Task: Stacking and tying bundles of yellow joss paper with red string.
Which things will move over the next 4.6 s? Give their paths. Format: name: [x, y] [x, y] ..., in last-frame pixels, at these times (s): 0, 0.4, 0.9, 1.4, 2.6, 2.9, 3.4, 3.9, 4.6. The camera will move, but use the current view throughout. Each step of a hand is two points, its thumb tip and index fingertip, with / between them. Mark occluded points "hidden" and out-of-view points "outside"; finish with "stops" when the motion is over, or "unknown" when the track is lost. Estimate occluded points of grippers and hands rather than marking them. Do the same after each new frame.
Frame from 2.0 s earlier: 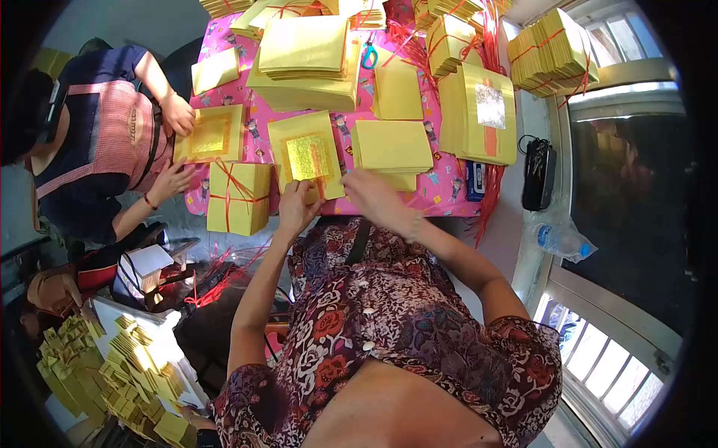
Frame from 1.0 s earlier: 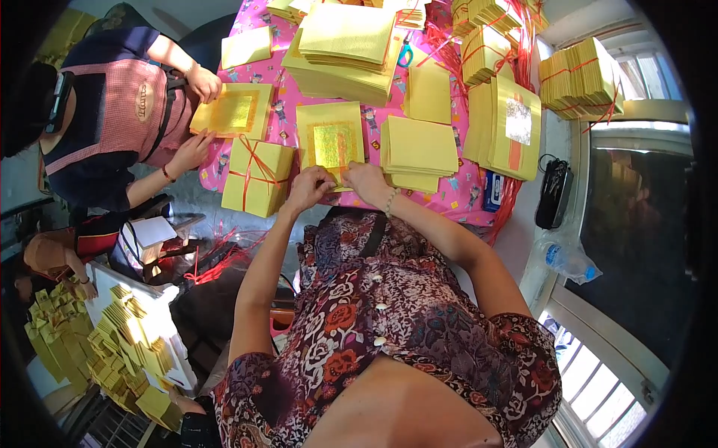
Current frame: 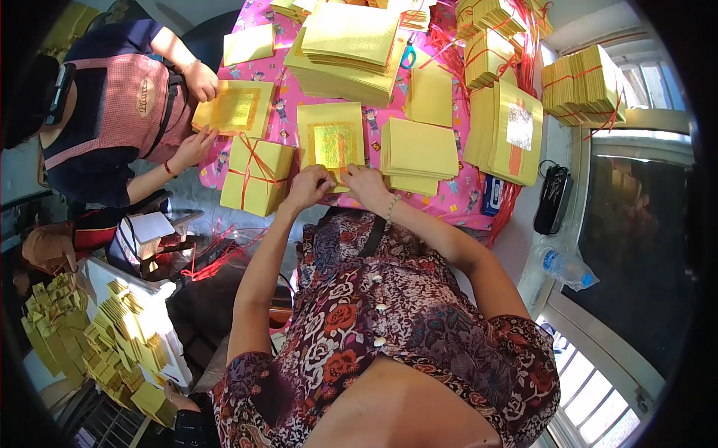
yellow joss paper sheet with gold foil: [331, 146] [331, 146] [332, 146] [332, 142] [334, 128] [337, 131] stops
left hand: [332, 185]/[328, 182] [334, 194]/[332, 183] [334, 193]/[332, 180] [334, 187]/[331, 174] [358, 159]/[351, 129] unknown
right hand: [348, 195]/[349, 182] [350, 191]/[352, 180] [350, 189]/[353, 180] [349, 184]/[347, 177] [338, 113]/[336, 109] [345, 116]/[335, 107] [345, 122]/[337, 110] [342, 117]/[339, 105] [365, 159]/[362, 143]

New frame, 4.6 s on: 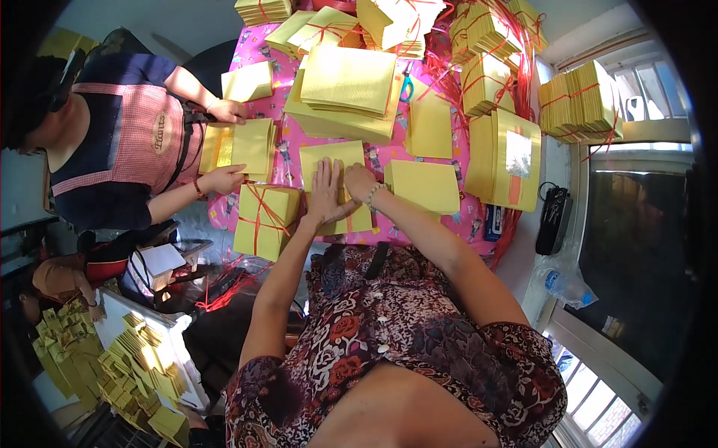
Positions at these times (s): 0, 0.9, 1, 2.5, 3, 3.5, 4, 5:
yellow joss paper sheet with gold foil: [333, 166] [333, 166] [331, 166] [409, 182] [413, 179] [424, 189] stops
left hand: [358, 204]/[338, 162] [342, 202]/[329, 183] [338, 199]/[327, 187] [383, 188]/[376, 177] [372, 184]/[367, 178] [334, 232]/[328, 216] [332, 227]/[329, 223] [336, 225]/[332, 214]
right hand: [357, 191]/[353, 175] [348, 182]/[343, 172] [347, 182]/[343, 173] [429, 193]/[440, 175] [435, 188]/[448, 173] [348, 228]/[345, 214] [350, 225]/[351, 218] [353, 212]/[352, 206]

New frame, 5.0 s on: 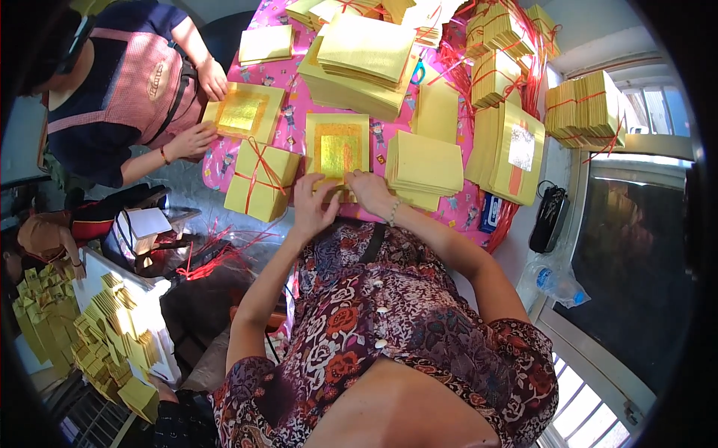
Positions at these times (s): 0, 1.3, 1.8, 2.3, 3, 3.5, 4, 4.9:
yellow joss paper sheet with gold foil: [338, 152] [335, 141] [336, 143] [337, 143] [340, 142] [337, 140] [335, 136] [420, 148]
left hand: [337, 197]/[334, 185] [357, 175]/[350, 145] [359, 180]/[350, 147] [358, 185]/[349, 146] [347, 195]/[330, 153] [344, 194]/[328, 153] [323, 157]/[319, 159] [389, 153]/[391, 155]
right hand: [355, 188]/[355, 182] [343, 130]/[337, 123] [343, 133]/[338, 123] [348, 167]/[352, 154] [346, 169]/[357, 157] [340, 169]/[350, 156] [344, 160]/[346, 153] [446, 164]/[460, 152]

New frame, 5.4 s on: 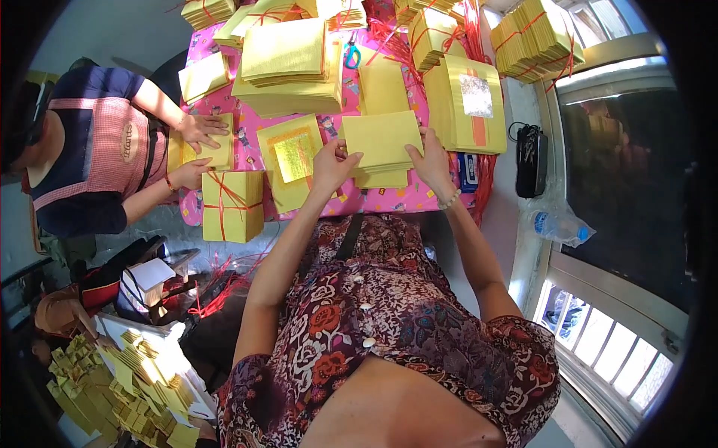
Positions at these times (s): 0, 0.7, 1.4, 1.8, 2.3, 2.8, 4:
left hand: [361, 155]/[348, 148] [337, 153]/[330, 148] [310, 208]/[306, 193] stops
right hand: [409, 147]/[421, 130] [411, 142]/[422, 133] [333, 204]/[326, 193] [334, 199]/[329, 191] [337, 198]/[332, 191] [330, 201]/[330, 193] [326, 199]/[325, 190]

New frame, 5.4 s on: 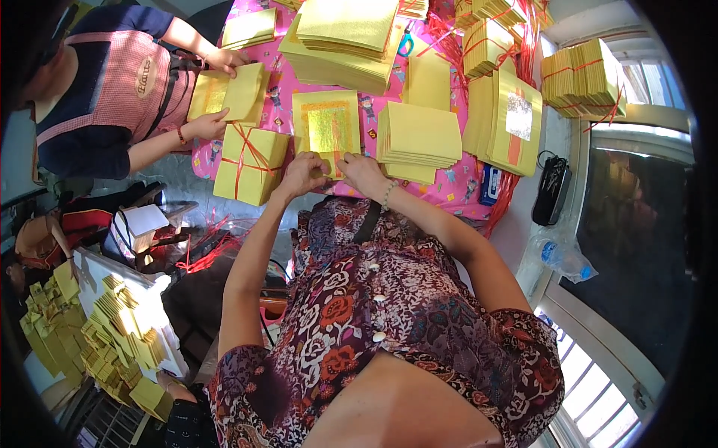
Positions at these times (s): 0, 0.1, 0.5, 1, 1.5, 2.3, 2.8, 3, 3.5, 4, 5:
yellow joss paper sheet with gold foil: [326, 132] [326, 132] [326, 133] [326, 129] [322, 120] [322, 118] [322, 119] [322, 121] [324, 120] [329, 119] [329, 115]
left hand: [325, 181]/[323, 171] [325, 180]/[323, 170] [326, 179]/[324, 169] [325, 178]/[326, 165] [336, 174]/[333, 148] [345, 153]/[336, 119] [344, 155]/[336, 120] unknown
right hand: [345, 181]/[345, 169] [346, 180]/[346, 168] [345, 177]/[346, 167] [343, 171]/[342, 164] [346, 133]/[344, 126] [334, 105]/[328, 98] [331, 106]/[326, 98] [333, 108]/[326, 100] [330, 109]/[325, 100] [340, 142]/[346, 131] [338, 134]/[337, 123]

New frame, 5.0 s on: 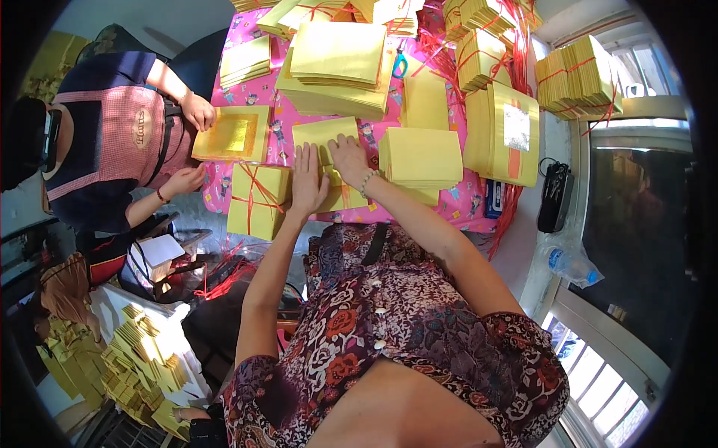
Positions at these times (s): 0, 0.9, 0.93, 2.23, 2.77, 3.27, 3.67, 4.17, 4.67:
yellow joss paper sheet with gold foil: [326, 141] [340, 131] [346, 131] [417, 152] [420, 143] stops
left hand: [326, 173]/[313, 146] [299, 144]/[297, 133] [310, 144]/[308, 132] [392, 161]/[380, 146] [378, 148]/[373, 141] [339, 202]/[334, 187] stops
right hand: [338, 157]/[336, 146] [365, 149]/[369, 127] [378, 149]/[384, 126] [443, 162]/[450, 151] [449, 155]/[454, 147] [363, 200]/[361, 191] [356, 192]/[352, 183] [359, 194]/[357, 187] [374, 211]/[371, 200]

